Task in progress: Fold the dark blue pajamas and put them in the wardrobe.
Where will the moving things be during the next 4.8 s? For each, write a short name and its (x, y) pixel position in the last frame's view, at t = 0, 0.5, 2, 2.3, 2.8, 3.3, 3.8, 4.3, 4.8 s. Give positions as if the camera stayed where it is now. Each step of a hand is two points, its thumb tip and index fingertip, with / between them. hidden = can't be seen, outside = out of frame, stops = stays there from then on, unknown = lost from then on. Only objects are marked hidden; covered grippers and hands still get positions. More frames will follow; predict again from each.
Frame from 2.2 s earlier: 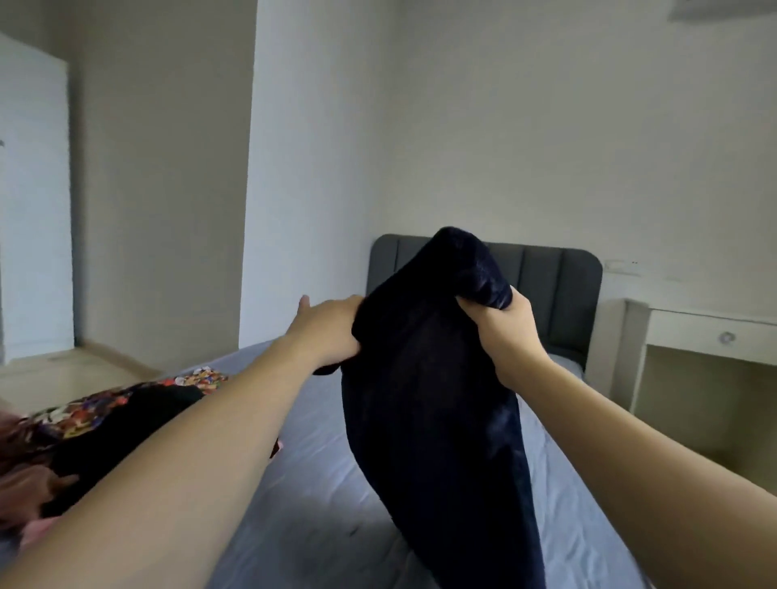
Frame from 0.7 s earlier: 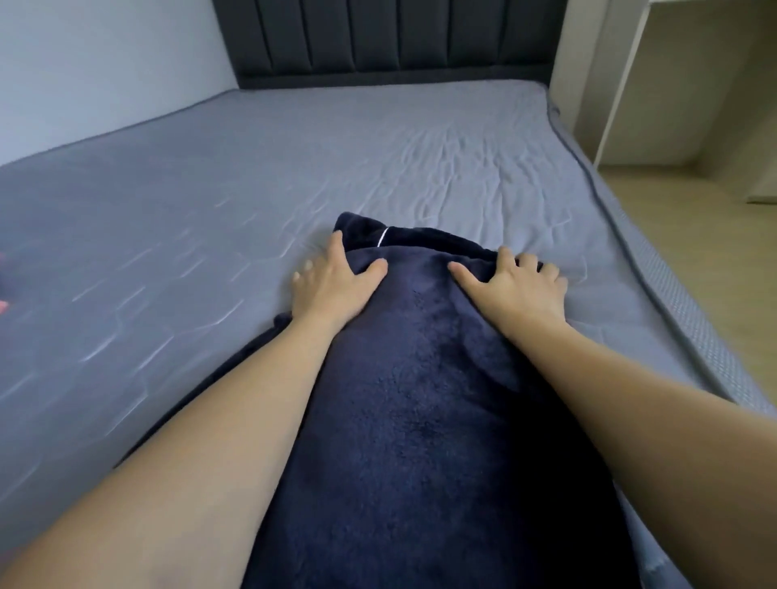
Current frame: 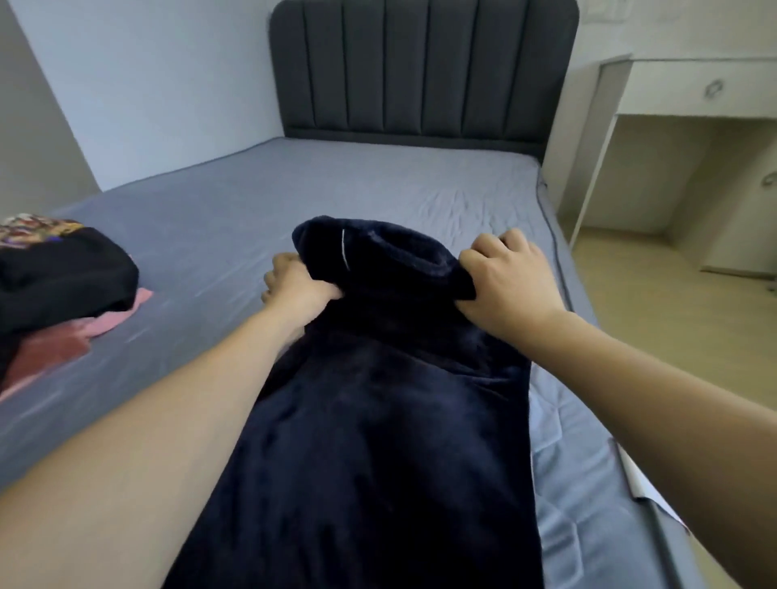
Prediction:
dark blue fleece pajamas: (376, 401) (343, 527) (365, 538) (375, 532) (371, 527) hidden hidden hidden hidden
left hand: (342, 289)/(306, 267) (237, 399)/(256, 405) (344, 376)/(317, 346) (315, 413)/(245, 416) (240, 584)/(252, 559) unknown
right hand: (459, 290)/(474, 271) (398, 416)/(437, 390) (431, 441)/(455, 397) (443, 416)/(507, 407) (280, 431)/(313, 404) unknown

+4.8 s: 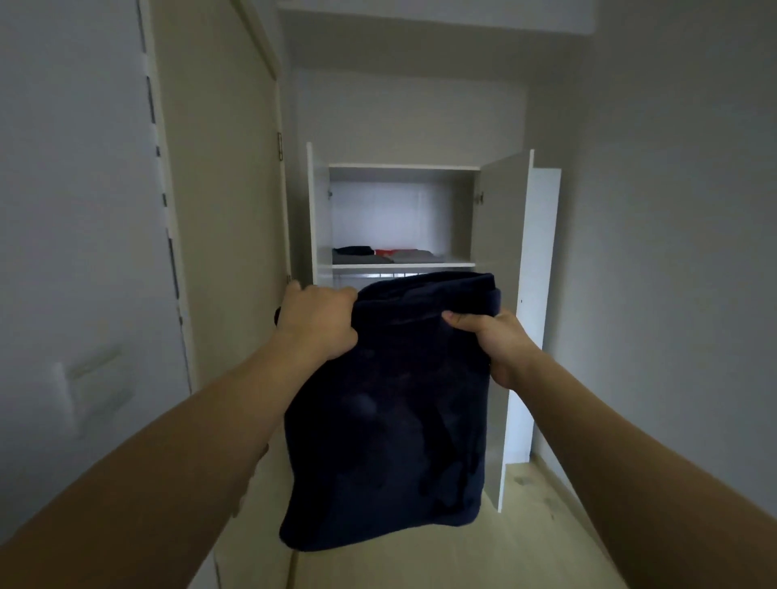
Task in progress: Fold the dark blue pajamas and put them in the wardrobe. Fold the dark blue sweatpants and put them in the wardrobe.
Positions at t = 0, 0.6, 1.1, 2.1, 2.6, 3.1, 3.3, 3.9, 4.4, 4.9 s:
dark blue fleece pajamas: (391, 410) (406, 292) (403, 255) (399, 243) (397, 245) (398, 247) (404, 241) (395, 237) hidden hidden
left hand: (339, 320)/(345, 311) (387, 264)/(387, 266) (390, 237)/(389, 239) (382, 239)/(380, 242) (382, 239)/(372, 236) (392, 243)/(387, 244) (393, 236)/(388, 235) (437, 235)/(439, 230) (491, 258)/(499, 249) (575, 340)/(591, 331)
right hand: (443, 313)/(449, 299) (427, 260)/(433, 259) (421, 229)/(424, 227) (395, 228)/(397, 223) (405, 236)/(410, 236) (406, 240)/(408, 238) (411, 234)/(414, 233) (450, 243)/(457, 236) (499, 266)/(512, 258) (591, 351)/(616, 344)

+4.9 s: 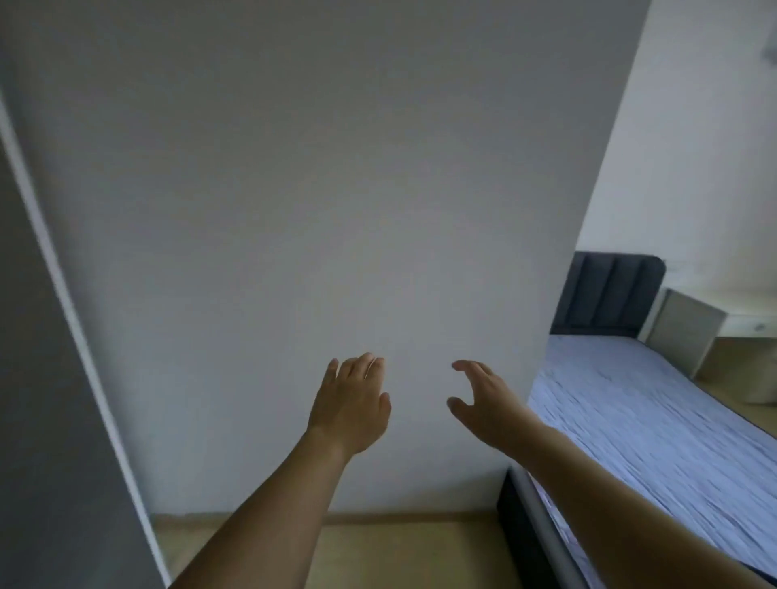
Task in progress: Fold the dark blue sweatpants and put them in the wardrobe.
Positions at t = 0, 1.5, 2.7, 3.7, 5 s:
left hand: (384, 388)/(380, 356) outside/(755, 584) outside outside outside
right hand: (447, 396)/(453, 362) outside (719, 560)/(714, 564) outside outside

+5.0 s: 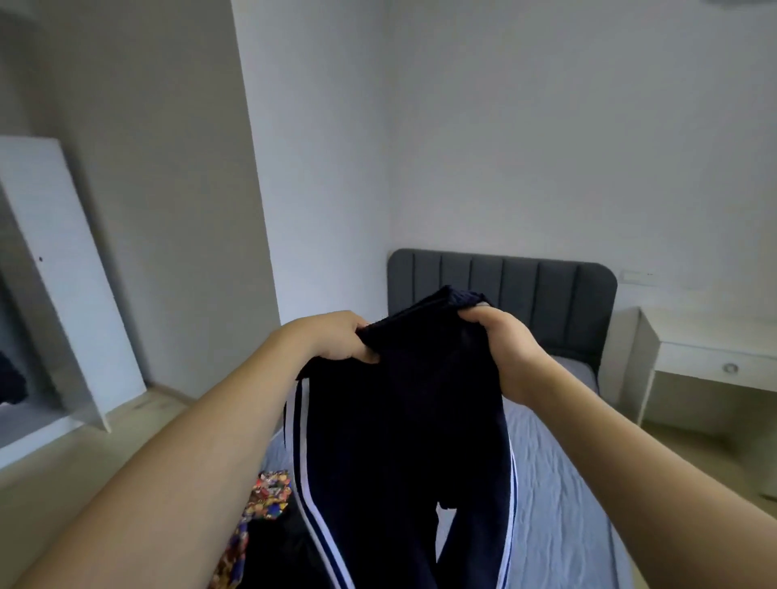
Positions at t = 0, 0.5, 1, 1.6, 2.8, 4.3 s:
dark blue sweatpants with white stripes: (407, 449) (467, 406) (527, 514) outside (481, 569) outside
left hand: (381, 358)/(372, 355) (390, 210)/(397, 206) (480, 408)/(477, 402) (508, 540)/(492, 525) (452, 538)/(440, 538) outside
right hand: (458, 312)/(442, 318) (583, 235)/(535, 235) (575, 428)/(569, 438) (537, 533)/(532, 515) (503, 497)/(506, 477) (556, 579)/(539, 560)

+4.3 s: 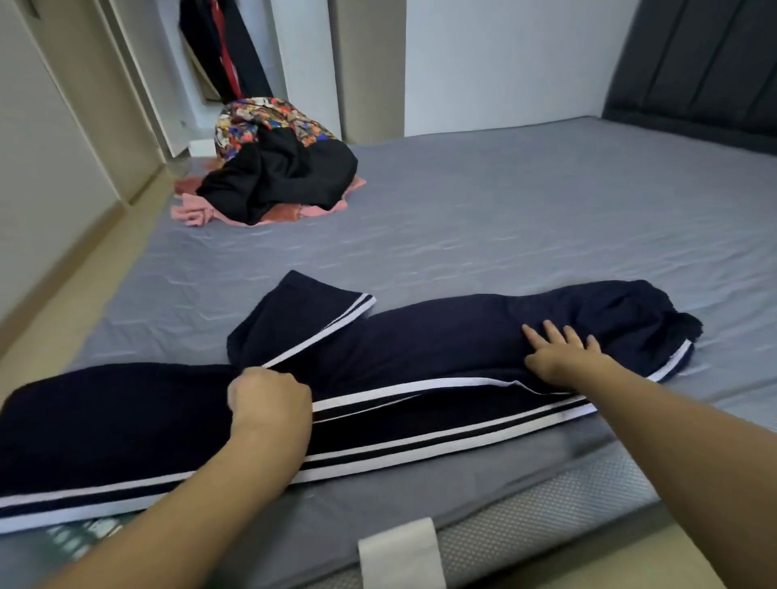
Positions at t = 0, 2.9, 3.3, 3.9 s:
dark blue sweatpants with white stripes: (364, 383) hidden hidden (508, 360)

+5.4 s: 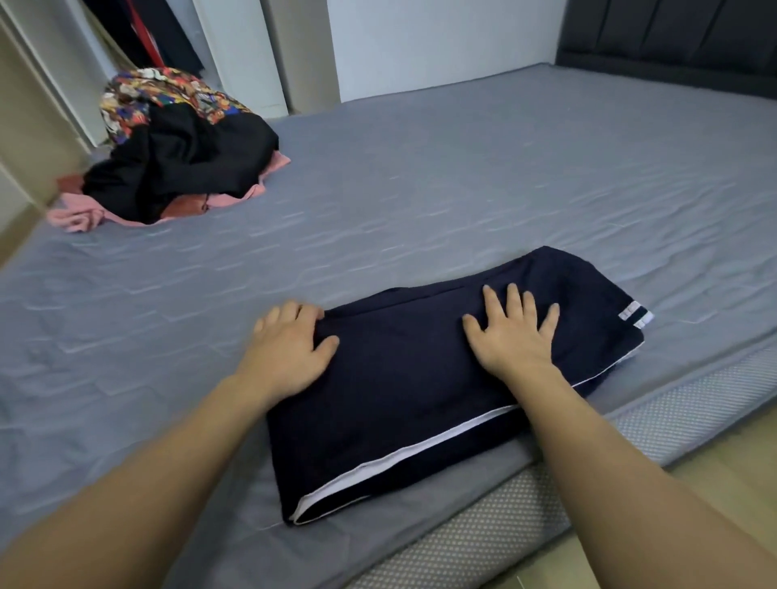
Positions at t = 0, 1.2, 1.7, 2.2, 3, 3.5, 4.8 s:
dark blue sweatpants with white stripes: (437, 376) (420, 381) (204, 453) (162, 485) (344, 364) (365, 380) (318, 400)
left hand: (331, 336)/(318, 321) (336, 311)/(329, 332) (125, 416)/(111, 423) outside/(6, 445) (324, 252)/(320, 240) (345, 283)/(331, 297) (251, 348)/(265, 357)
right hand: (469, 313)/(490, 284) (416, 290)/(423, 286) (36, 578)/(108, 568) outside (447, 319)/(444, 332) (465, 352)/(456, 357) (315, 299)/(341, 318)

